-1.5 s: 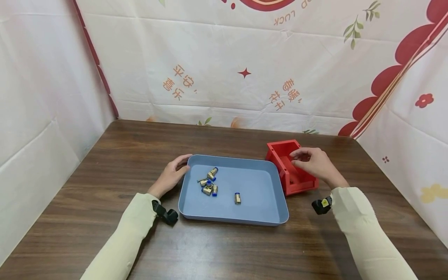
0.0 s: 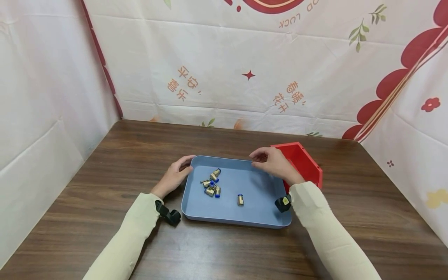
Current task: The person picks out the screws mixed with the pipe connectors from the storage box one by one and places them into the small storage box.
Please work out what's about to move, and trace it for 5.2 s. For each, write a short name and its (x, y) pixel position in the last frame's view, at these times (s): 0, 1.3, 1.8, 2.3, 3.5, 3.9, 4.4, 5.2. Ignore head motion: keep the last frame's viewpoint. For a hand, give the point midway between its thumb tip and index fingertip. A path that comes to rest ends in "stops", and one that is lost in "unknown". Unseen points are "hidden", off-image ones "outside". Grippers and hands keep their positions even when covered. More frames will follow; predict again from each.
thin metal screw: hidden hidden hidden hidden (217, 182) (217, 180) (223, 178) (252, 165)
right hand: (259, 162) (229, 181) (226, 184) (222, 183) (225, 181) (226, 180) (231, 178) (260, 166)

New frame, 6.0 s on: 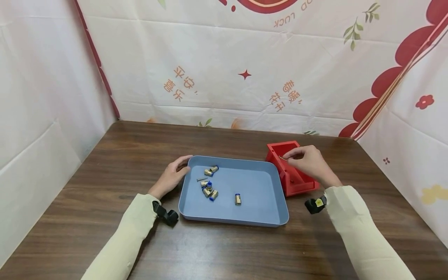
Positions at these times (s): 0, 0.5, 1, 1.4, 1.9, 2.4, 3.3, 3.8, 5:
thin metal screw: (283, 158) (291, 159) hidden hidden hidden hidden (291, 165) stops
right hand: (294, 159) (301, 160) (300, 160) (297, 160) (288, 157) (272, 156) (239, 167) (231, 170) (213, 175)

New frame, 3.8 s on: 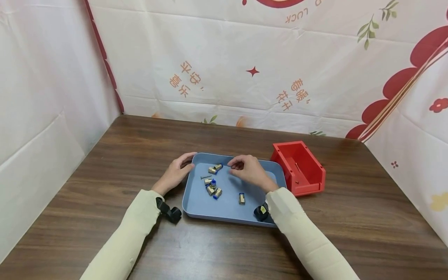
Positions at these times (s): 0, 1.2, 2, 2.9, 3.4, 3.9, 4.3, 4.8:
thin metal screw: (206, 177) (206, 177) (206, 177) (207, 178) (213, 172) (233, 168) (246, 165) (268, 160)
right hand: (236, 170) (218, 174) (215, 176) (217, 177) (224, 173) (242, 169) (257, 167) (279, 161)

